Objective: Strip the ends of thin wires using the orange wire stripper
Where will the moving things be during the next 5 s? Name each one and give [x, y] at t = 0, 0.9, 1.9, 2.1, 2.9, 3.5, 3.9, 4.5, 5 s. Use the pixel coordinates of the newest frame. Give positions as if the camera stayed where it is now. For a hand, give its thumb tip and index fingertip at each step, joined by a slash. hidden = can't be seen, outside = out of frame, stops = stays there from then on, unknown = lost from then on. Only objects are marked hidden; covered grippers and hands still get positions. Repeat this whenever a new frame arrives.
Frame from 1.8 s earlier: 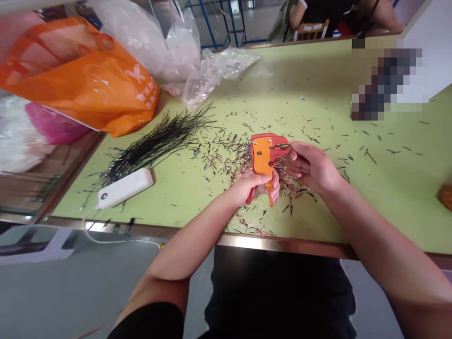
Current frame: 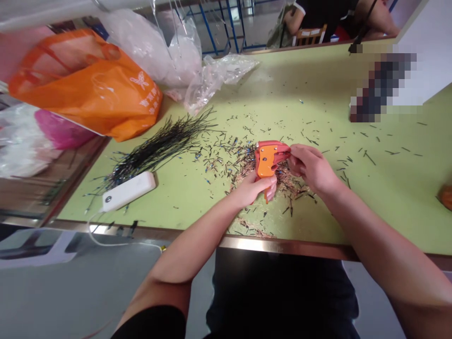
orange and red wire stripper: [268, 161] [264, 158] [259, 159] [258, 159] [259, 162] [259, 158] [265, 161] stops
short thin black wire: [288, 152] [291, 147] [275, 166] [272, 170] hidden hidden [287, 150] stops
left hand: [280, 178]/[270, 189] [266, 169]/[262, 186] [272, 181]/[272, 172] [272, 180]/[269, 174] [275, 177]/[272, 183] [274, 173]/[265, 190] [274, 183]/[273, 192] stops
right hand: [287, 148]/[300, 165] [301, 138]/[314, 160] [274, 173]/[285, 188] [271, 176]/[284, 191] [269, 178]/[283, 194] [268, 179]/[274, 194] [294, 143]/[299, 168] [289, 145]/[295, 169] [289, 146]/[298, 167]

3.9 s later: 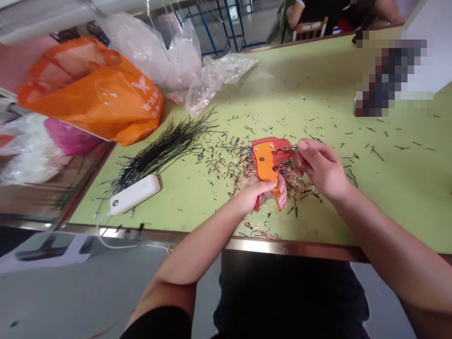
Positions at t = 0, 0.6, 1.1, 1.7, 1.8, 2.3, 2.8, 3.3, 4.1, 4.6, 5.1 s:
orange and red wire stripper: [267, 161] [268, 160] [267, 160] [267, 160] [266, 160] [213, 143] [264, 160] stops
short thin black wire: [290, 149] [290, 151] [290, 150] [314, 132] [318, 129] [339, 112] hidden hidden hidden hidden hidden
left hand: [278, 183]/[277, 192] [281, 180]/[278, 192] [279, 180]/[275, 191] [285, 176]/[269, 195] [282, 174]/[269, 194] [221, 138]/[231, 163] [277, 183]/[277, 177] [275, 184]/[275, 183] [282, 180]/[274, 200] [278, 177]/[270, 194] unknown
right hand: [297, 141]/[302, 167] [291, 144]/[299, 169] [292, 144]/[302, 166] [293, 143]/[305, 166] [292, 143]/[302, 166] [339, 110]/[339, 143] [277, 174]/[288, 190] [272, 178]/[285, 194] [271, 178]/[283, 194] [271, 179]/[281, 196] [272, 177]/[279, 193]

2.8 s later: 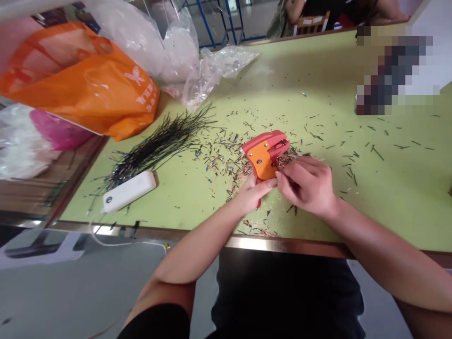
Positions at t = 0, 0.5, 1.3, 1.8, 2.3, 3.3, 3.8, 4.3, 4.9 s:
orange and red wire stripper: [263, 157] [261, 160] [264, 160] [262, 157] [263, 159] [267, 161] [268, 161] [268, 158] [247, 144]
left hand: [277, 181]/[277, 174] [275, 181]/[275, 181] [283, 178]/[274, 198] [279, 175]/[269, 192] unknown
right hand: [277, 172]/[289, 188] [273, 175]/[285, 192] [271, 175]/[284, 192] [271, 177]/[281, 194] [273, 175]/[279, 191] [298, 140]/[303, 170] [297, 144]/[304, 169] [297, 149]/[307, 163] [302, 139]/[299, 135]

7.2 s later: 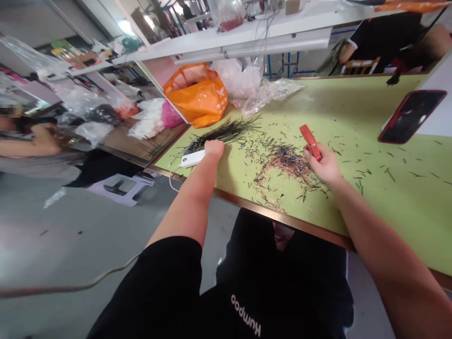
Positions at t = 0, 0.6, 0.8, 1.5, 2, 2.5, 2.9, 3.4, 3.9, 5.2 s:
orange and red wire stripper: [311, 143] [307, 150] [307, 148] [306, 147] [326, 135] [320, 135] [318, 138] [318, 139] [325, 136] [302, 148]
long thin black wire with blue tip: hidden hidden [206, 120] [236, 130] [264, 138] [267, 148] [277, 153] hidden hidden [266, 146]
left hand: [223, 148]/[221, 148] [222, 134]/[218, 135] [212, 119]/[209, 124] [200, 83]/[199, 80] [262, 142]/[266, 138] [266, 152]/[269, 150] [275, 158]/[277, 156] [292, 155]/[297, 153] [299, 154]/[300, 157] [277, 139]/[281, 141]
right hand: [304, 153]/[304, 152] [301, 158]/[302, 159] [301, 156]/[302, 158] [300, 156]/[301, 155] [310, 145]/[306, 142] [304, 151]/[302, 148] [300, 154]/[301, 151] [303, 153]/[302, 149] [310, 148]/[307, 149] [295, 156]/[295, 171]

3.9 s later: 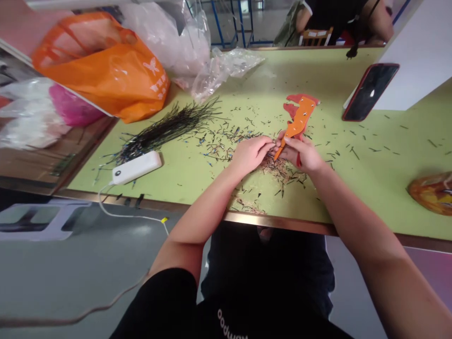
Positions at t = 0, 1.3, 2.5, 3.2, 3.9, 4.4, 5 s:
orange and red wire stripper: [299, 121] [275, 140] [291, 129] [285, 136] hidden hidden [288, 137]
long thin black wire with blue tip: hidden [230, 141] [215, 165] [217, 166] stops
left hand: [271, 144]/[272, 146] [244, 130]/[248, 131] [250, 135]/[254, 138] [260, 146]/[262, 149] [262, 149]/[265, 150] stops
right hand: [284, 138]/[280, 139] [269, 151]/[270, 167] [284, 139]/[272, 149] [286, 145]/[264, 150] unknown

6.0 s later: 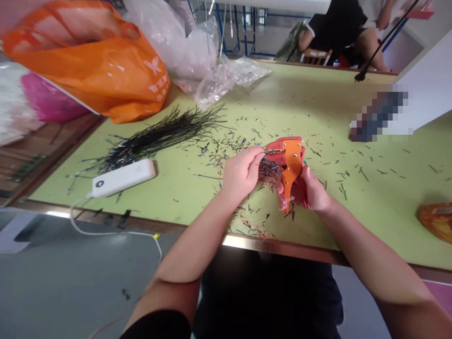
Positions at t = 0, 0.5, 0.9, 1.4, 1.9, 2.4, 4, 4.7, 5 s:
orange and red wire stripper: [292, 164] [289, 163] [290, 163] [288, 165] [288, 165] [288, 166] [262, 164] [266, 162] [267, 164]
long thin black wire with blue tip: [222, 179] [222, 179] [225, 183] [223, 183] [224, 183] [225, 184] hidden [216, 194] [214, 195]
left hand: [262, 153]/[266, 155] [259, 153]/[264, 156] [260, 151]/[263, 157] [261, 150]/[262, 158] [260, 150]/[262, 158] [261, 149]/[262, 159] [252, 138]/[249, 153] [258, 143]/[257, 155] [258, 144]/[258, 156]
right hand: [308, 163]/[281, 192] [295, 166]/[286, 195] [294, 170]/[285, 196] [310, 161]/[273, 193] [306, 160]/[271, 191] [305, 159]/[277, 192] unknown

